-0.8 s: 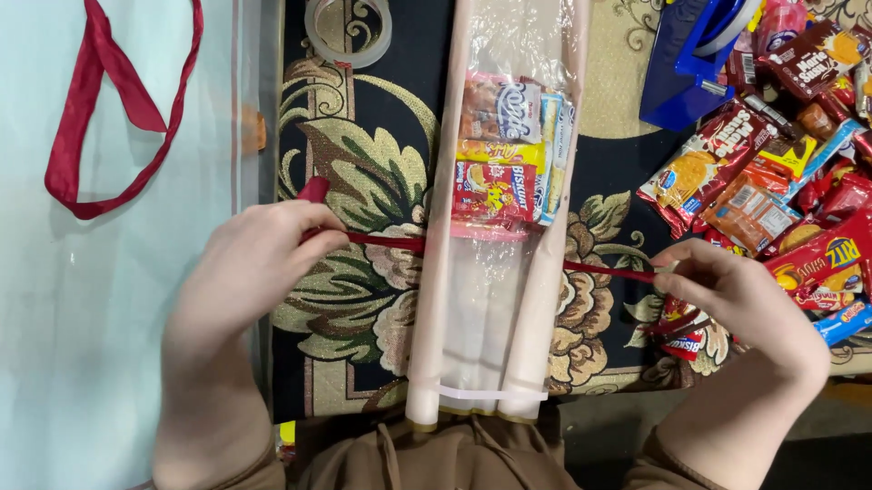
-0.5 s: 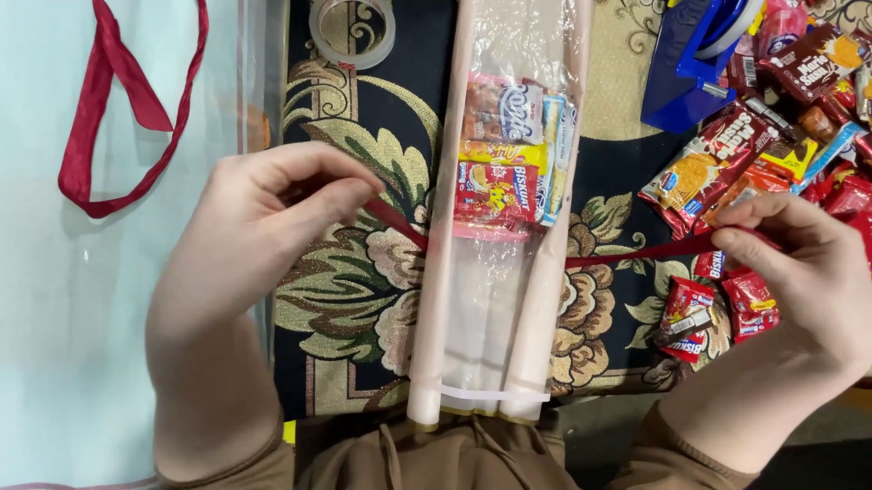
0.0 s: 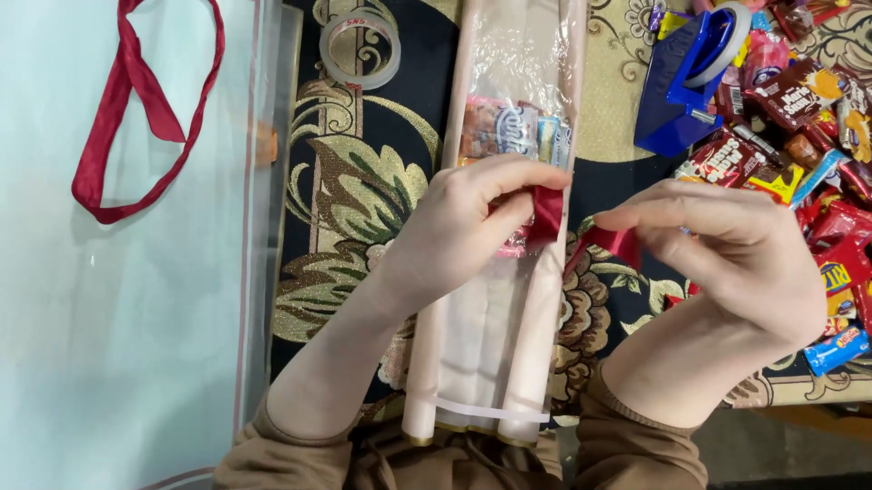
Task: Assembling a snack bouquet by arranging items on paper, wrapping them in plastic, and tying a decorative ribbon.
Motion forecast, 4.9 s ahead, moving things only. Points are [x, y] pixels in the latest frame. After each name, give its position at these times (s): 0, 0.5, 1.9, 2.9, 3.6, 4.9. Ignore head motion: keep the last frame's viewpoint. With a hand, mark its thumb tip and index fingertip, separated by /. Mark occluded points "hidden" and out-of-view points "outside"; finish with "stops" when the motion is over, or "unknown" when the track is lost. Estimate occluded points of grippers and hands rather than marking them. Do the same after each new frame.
dark red satin ribbon: [548, 218] [598, 244] [536, 261] [539, 247] [501, 259] [497, 260]
snack bouquet wrapped in pink paper and clear plastic: [504, 170] [504, 170] [504, 170] [504, 170] [511, 220] [514, 217]
left hand: [526, 198]/[569, 182] [566, 228]/[591, 214] [572, 233]/[605, 217] [487, 232]/[515, 242] [448, 258]/[450, 251] [433, 257]/[430, 260]
right hand: [637, 234]/[597, 223] [608, 226]/[579, 206] [587, 232]/[562, 232] [652, 220]/[641, 223] [557, 277]/[557, 260] [567, 268]/[565, 264]

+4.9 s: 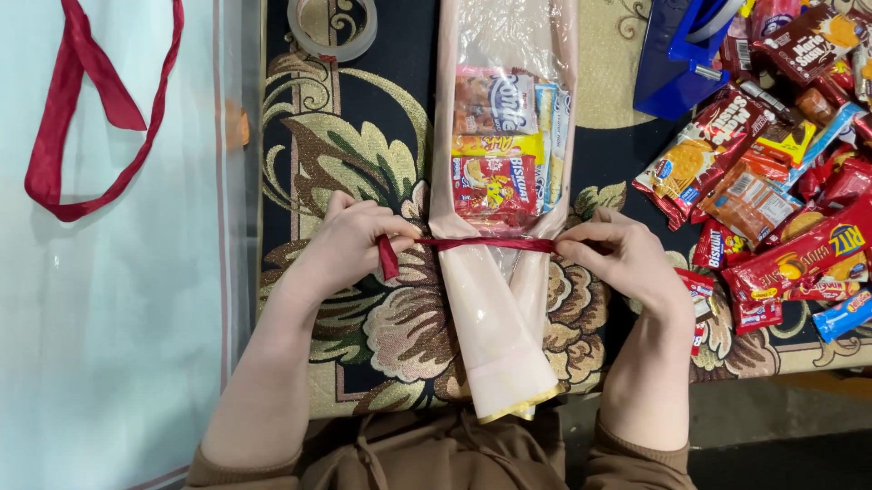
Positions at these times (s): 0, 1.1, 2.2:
left hand: [419, 243]/[417, 247] [456, 247]/[446, 248] [426, 238]/[429, 238]

